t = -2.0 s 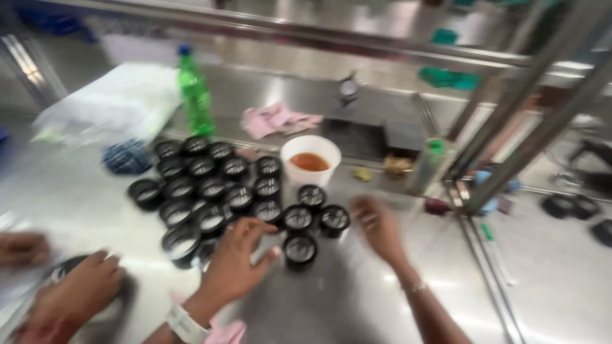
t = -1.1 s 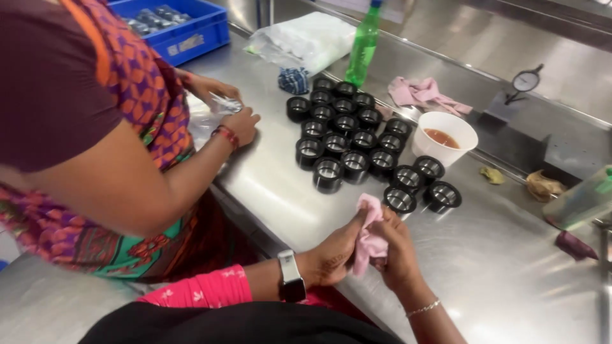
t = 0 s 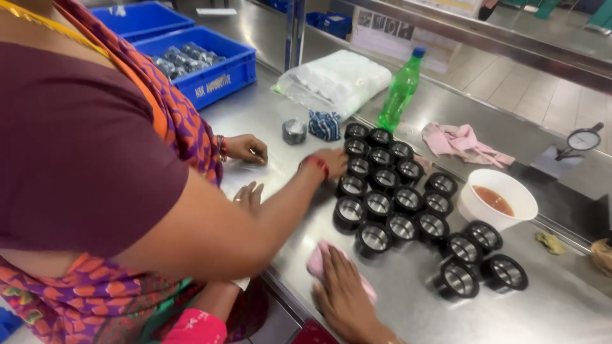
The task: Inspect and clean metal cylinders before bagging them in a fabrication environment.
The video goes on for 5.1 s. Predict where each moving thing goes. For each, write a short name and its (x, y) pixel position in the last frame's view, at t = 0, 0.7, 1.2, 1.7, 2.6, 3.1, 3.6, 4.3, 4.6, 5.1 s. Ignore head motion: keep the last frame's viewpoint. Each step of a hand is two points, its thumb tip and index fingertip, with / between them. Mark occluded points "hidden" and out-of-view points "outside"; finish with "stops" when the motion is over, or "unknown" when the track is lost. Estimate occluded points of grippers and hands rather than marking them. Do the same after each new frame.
pink cloth: (330, 266) (304, 234) (291, 220) (441, 313) hidden hidden outside outside stops
stack of clear plastic bags: (247, 180) (247, 180) (247, 180) (247, 180) (232, 161) (217, 142) (292, 235) (340, 279) (332, 291) (332, 291)
black metal cylinder: (457, 281) (457, 281) (457, 281) (457, 281) (457, 281) (457, 281) (457, 281) (431, 266) (423, 284) (435, 305)
left hand: (344, 176)/(344, 172) (297, 170)/(300, 159) (277, 166)/(283, 150) (286, 216)/(284, 205) (270, 194)/(268, 166) (265, 146)/(263, 146) (304, 248)/(306, 250) (362, 305)/(357, 307) (353, 315)/(350, 290) (353, 297)/(355, 283)
right hand: (325, 277)/(336, 245) (281, 250)/(281, 228) (282, 235)/(287, 219) outside/(437, 325) unknown

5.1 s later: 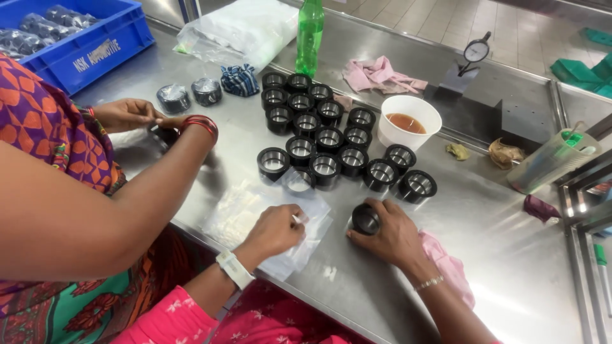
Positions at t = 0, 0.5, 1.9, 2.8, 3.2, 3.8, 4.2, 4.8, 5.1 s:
black metal cylinder: (365, 219) (385, 198) (350, 253) (324, 219) (299, 215) (187, 147) (180, 152) stops
black metal cylinder: (417, 185) (417, 185) (417, 185) (417, 185) (417, 185) (408, 181) (421, 191) (352, 221) (326, 230)
clear plastic bag: (292, 218) (320, 204) (315, 222) (329, 207) (304, 205) (187, 147) (180, 151) stops
left hand: (297, 233)/(297, 221) (331, 220)/(317, 233) (320, 228)/(320, 231) (332, 173)/(337, 171) (305, 198)/(312, 189) (191, 163)/(201, 150) (314, 226)/(300, 215) (311, 231)/(311, 233) (308, 217)/(306, 219)
right hand: (351, 236)/(368, 202) (401, 180)/(369, 190) (340, 255)/(358, 249) (332, 190)/(340, 186) (311, 184)/(319, 187) (395, 184)/(406, 169) (405, 200)/(437, 182) (366, 201)/(353, 210) (315, 217)/(334, 233)

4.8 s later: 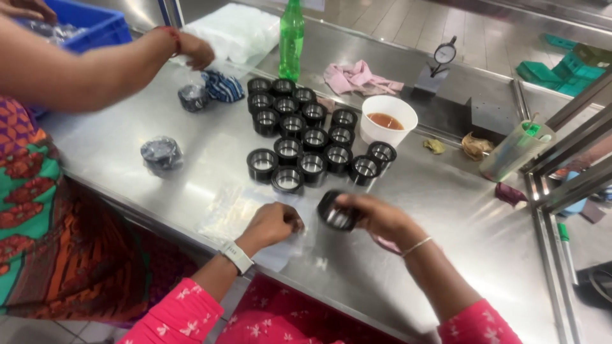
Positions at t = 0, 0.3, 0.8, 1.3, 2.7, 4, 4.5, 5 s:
black metal cylinder: (338, 210) (313, 221) (279, 188) (268, 192) (201, 152) stops
black metal cylinder: (364, 170) (364, 170) (364, 170) (364, 170) (364, 170) (367, 166) (369, 181) (300, 211)
clear plastic bag: (282, 229) (287, 225) (280, 180) (266, 183) (201, 150) stops
left hand: (299, 224)/(299, 226) (295, 210)/(293, 213) (280, 163)/(284, 166) (260, 187)/(267, 183) (269, 129)/(276, 127) (303, 246)/(278, 239) (284, 226)/(280, 222) (282, 221)/(280, 221)
right hand: (350, 190)/(338, 201) (302, 209)/(321, 225) (273, 175)/(294, 150) (251, 167)/(262, 167) (239, 222)/(246, 200) (353, 177)/(379, 154) (351, 193)/(364, 164) (300, 189)/(296, 206)

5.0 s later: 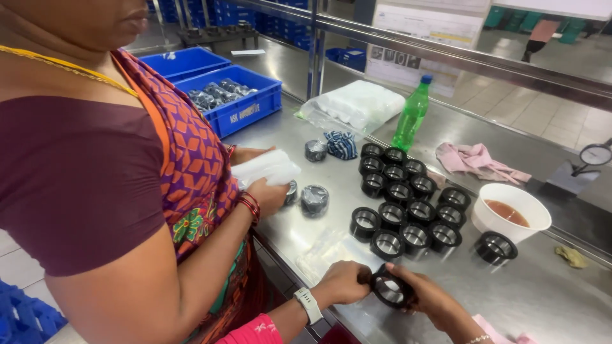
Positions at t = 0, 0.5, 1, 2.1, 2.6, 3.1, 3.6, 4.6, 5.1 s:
black metal cylinder: (392, 287) (389, 283) (395, 291) (366, 261) (344, 250) (302, 215) (312, 234) (312, 234) hidden
black metal cylinder: (387, 245) (387, 245) (387, 245) (387, 245) (387, 245) (381, 247) (453, 320) (385, 294) (372, 233)
clear plastic bag: (359, 272) (366, 287) (377, 294) (370, 249) (345, 247) (302, 213) (315, 233) (315, 233) hidden
clear plastic bag: hidden hidden hidden hidden hidden hidden (366, 297) (374, 302) (374, 239)
left hand: (369, 290)/(366, 289) (366, 290)/(363, 285) (367, 294)/(361, 291) (355, 277)/(361, 247) (338, 249)/(342, 236) (306, 241)/(315, 218) (377, 314)/(360, 302) (373, 274)/(372, 273) (373, 231)/(374, 220)
right hand: (395, 264)/(385, 279) (384, 265)/(392, 277) (391, 277)/(401, 285) (357, 234)/(357, 230) (360, 281)/(341, 251) (368, 256)/(383, 232) (428, 335)/(446, 299) (383, 274)/(404, 307) (381, 239)/(385, 236)

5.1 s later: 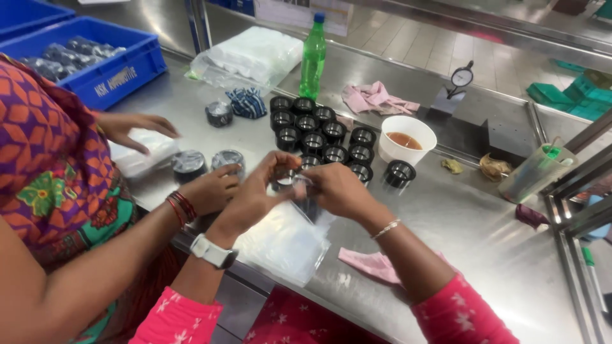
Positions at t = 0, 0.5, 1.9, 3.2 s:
black metal cylinder: (292, 183) (289, 220) (233, 167) (233, 167)
black metal cylinder: (333, 187) (333, 187) (357, 220) (300, 202)
clear plastic bag: (295, 189) (291, 215) (233, 166) (233, 166)
clear plastic bag: hidden hidden (305, 249) (300, 195)
left hand: (292, 181)/(292, 170) (285, 205)/(298, 205) (309, 255)/(294, 255) (297, 176)/(301, 177)
right hand: (303, 187)/(306, 184) (311, 226)/(299, 215) (343, 239)/(356, 207) (292, 196)/(308, 162)

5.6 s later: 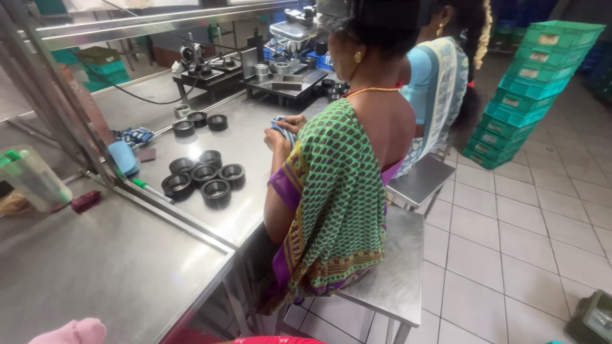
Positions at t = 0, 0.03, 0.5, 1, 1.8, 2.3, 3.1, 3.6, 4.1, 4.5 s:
pink cloth: (65, 333) (65, 333) outside (125, 300) (88, 307) (51, 314) stops

